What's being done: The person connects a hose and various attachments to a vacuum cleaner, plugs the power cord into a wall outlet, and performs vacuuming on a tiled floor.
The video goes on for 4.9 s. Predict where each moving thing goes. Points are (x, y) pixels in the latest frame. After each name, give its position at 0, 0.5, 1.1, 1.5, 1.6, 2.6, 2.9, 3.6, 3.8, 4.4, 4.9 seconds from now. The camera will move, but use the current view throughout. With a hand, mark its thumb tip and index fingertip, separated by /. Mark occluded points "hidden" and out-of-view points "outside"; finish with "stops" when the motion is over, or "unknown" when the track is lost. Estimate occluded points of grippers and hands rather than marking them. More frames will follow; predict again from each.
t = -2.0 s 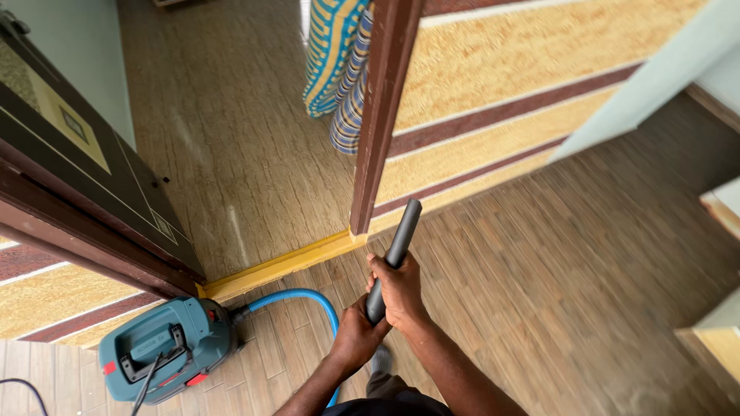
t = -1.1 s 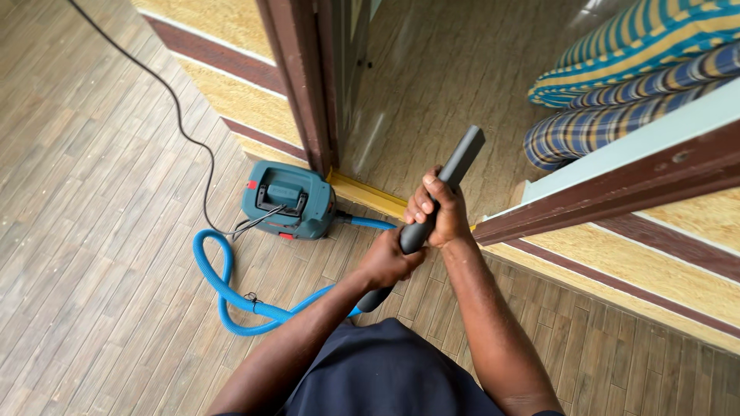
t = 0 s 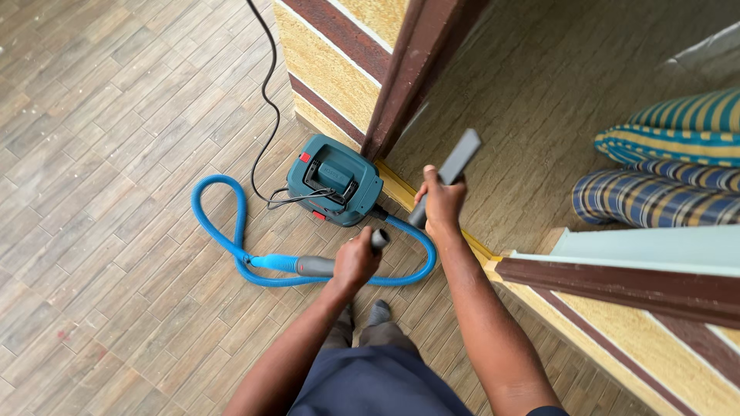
teal canister vacuum cleaner: (334, 180) (334, 180) (334, 180) (334, 180) (337, 177) (226, 203) (222, 209) stops
blue vacuum hose with black handle: (266, 262) (262, 229) (270, 240) (272, 253) (269, 249) (219, 284) (223, 295) (262, 303) stops
black crevice nozzle: (446, 176) (342, 162) (219, 195) (219, 195) (219, 195) (219, 195) (219, 195) (219, 195) (219, 195) (219, 195) hidden
left hand: (381, 246)/(373, 235) (308, 241)/(294, 234) (321, 247)/(310, 242) (336, 225)/(320, 212) (339, 217)/(321, 202) (202, 286)/(206, 289) (222, 278)/(225, 282) (291, 266)/(286, 259) (299, 262)/(296, 250) (444, 202)/(448, 183) (660, 96)/(663, 85)
right hand: (428, 172)/(434, 176) (353, 179)/(351, 159) (374, 234)/(378, 216) (371, 187)/(387, 164) (366, 185)/(380, 163) (238, 237)/(270, 211) (256, 258)/(268, 240) (351, 242)/(352, 228) (388, 235)/(385, 218) (575, 264)/(577, 246) outside

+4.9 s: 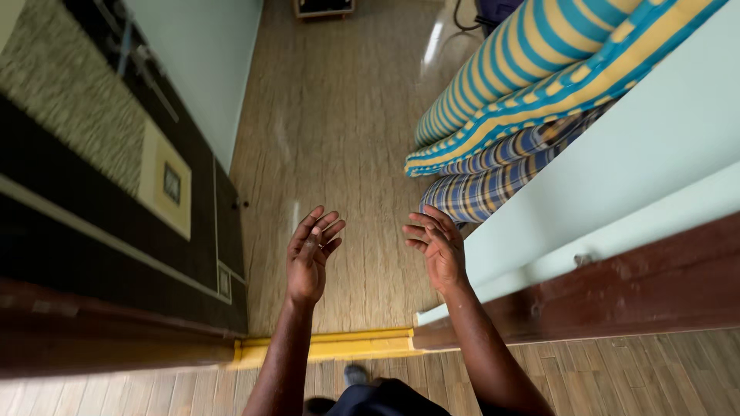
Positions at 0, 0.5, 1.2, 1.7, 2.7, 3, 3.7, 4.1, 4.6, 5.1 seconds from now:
black vacuum wand with floor head: hidden hidden (551, 27) (551, 27) (545, 55) (544, 46) outside outside outside outside
left hand: (315, 231)/(320, 211) (364, 82)/(374, 75) outside outside outside outside outside outside outside outside
right hand: (431, 226)/(427, 207) (459, 133)/(461, 125) (468, 30)/(471, 32) outside (487, 31)/(486, 52) (489, 26)/(486, 35) outside outside outside outside

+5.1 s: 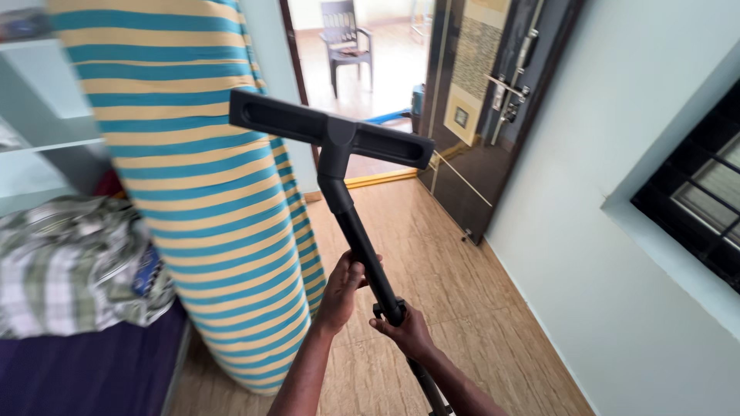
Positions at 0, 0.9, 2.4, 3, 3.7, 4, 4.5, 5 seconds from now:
black vacuum wand with floor head: (370, 266) (407, 155) (358, 30) (356, 50) (370, 60) (380, 61) (380, 52) (377, 64)
left hand: (353, 266)/(367, 252) (393, 132)/(396, 126) (365, 33)/(365, 35) (360, 61)/(361, 65) (362, 67)/(365, 73) (364, 65)/(368, 71) (367, 57)/(368, 61) (359, 61)/(361, 66)
right hand: (372, 322)/(380, 310) (399, 177)/(406, 179) (358, 28)/(362, 32) (351, 40)/(354, 47) (361, 62)/(362, 65) (361, 64)/(367, 66) (355, 42)/(363, 44) (341, 75)/(344, 81)

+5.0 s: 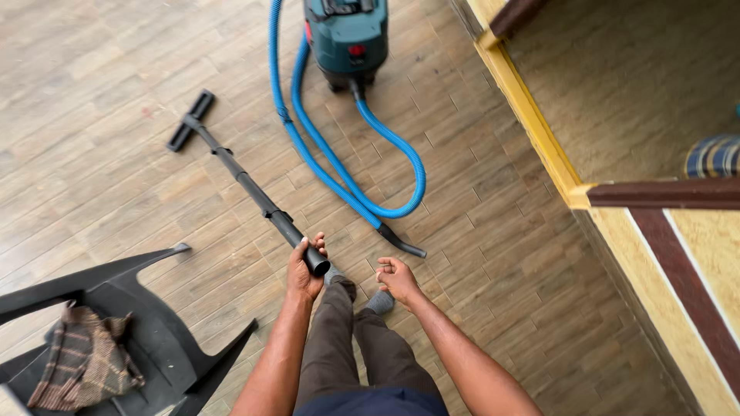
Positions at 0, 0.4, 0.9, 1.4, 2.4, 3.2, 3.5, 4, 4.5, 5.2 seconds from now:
blue vacuum hose with black handle: (324, 176) (324, 176) (333, 194) (337, 168) (312, 231) (271, 194) (220, 207) (115, 195) (176, 216) (132, 208)
black vacuum wand with floor head: (252, 188) (294, 190) (307, 202) (277, 169) (177, 129) (138, 57) (110, 54) (99, 62) stops
left hand: (305, 238)/(299, 232) (361, 259)/(369, 255) (368, 281)/(372, 279) (339, 215)/(343, 214) (169, 79)/(199, 84) outside (186, 59)/(190, 61) (177, 78)/(182, 86) (172, 98)/(174, 104) (160, 101)/(165, 102)
right hand: (377, 272)/(378, 259) (402, 280)/(404, 276) (415, 255)/(416, 254) (406, 231)/(419, 219) (247, 135)/(258, 155) (143, 18)/(203, 2) (103, 85)/(152, 88) (76, 101)/(130, 123) (102, 120)/(152, 134) (91, 209)/(124, 161)

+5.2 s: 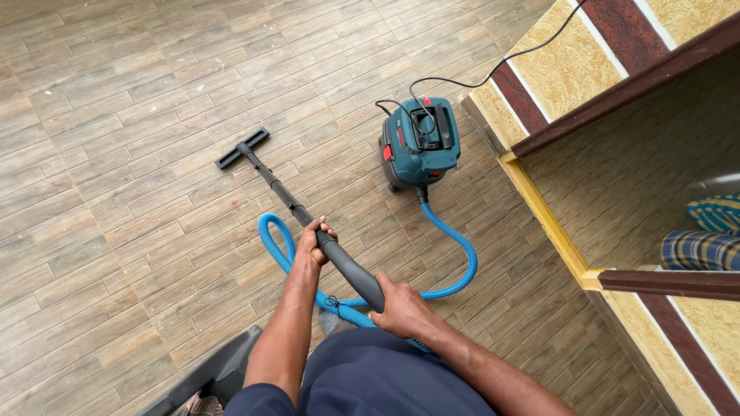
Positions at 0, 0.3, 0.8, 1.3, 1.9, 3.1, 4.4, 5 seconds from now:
blue vacuum hose with black handle: (338, 309) (340, 308) (344, 312) (364, 322) (406, 398) (439, 397) (419, 207) (428, 183)
black vacuum wand with floor head: (281, 191) (278, 196) (271, 202) (288, 202) (419, 157) (617, 374) (619, 258) (569, 223)
left hand: (322, 217)/(324, 218) (311, 226)/(312, 228) (317, 225)/(318, 228) (328, 221)/(328, 224) (448, 258)/(444, 258) outside (520, 261)/(508, 249) (420, 180)/(422, 178)
right hand: (369, 317)/(378, 280) (374, 325)/(377, 294) (382, 318)/(385, 290) (384, 321)/(385, 298) (454, 360)/(453, 344) outside (541, 247)/(533, 249) (487, 201)/(486, 211)

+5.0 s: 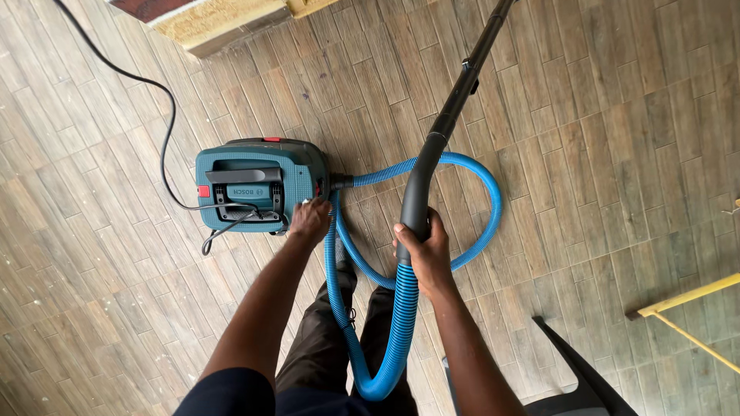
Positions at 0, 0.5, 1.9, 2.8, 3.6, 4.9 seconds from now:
teal canister vacuum cleaner: (260, 186) (260, 186) (244, 211) (211, 310) stops
blue vacuum hose with black handle: (358, 358) (355, 290) (332, 381) outside outside outside
black vacuum wand with floor head: (472, 72) (463, 91) (455, 159) (355, 375) (355, 257) (279, 238)
left hand: (330, 218)/(327, 210) (325, 190)/(320, 183) (282, 255)/(299, 232) (344, 370)/(324, 337) (396, 282)/(399, 269) (357, 252)/(357, 236)
right hand: (397, 228)/(409, 208) (394, 238)/(406, 217) (408, 295)/(422, 272) outside outside/(427, 397) outside/(398, 390)

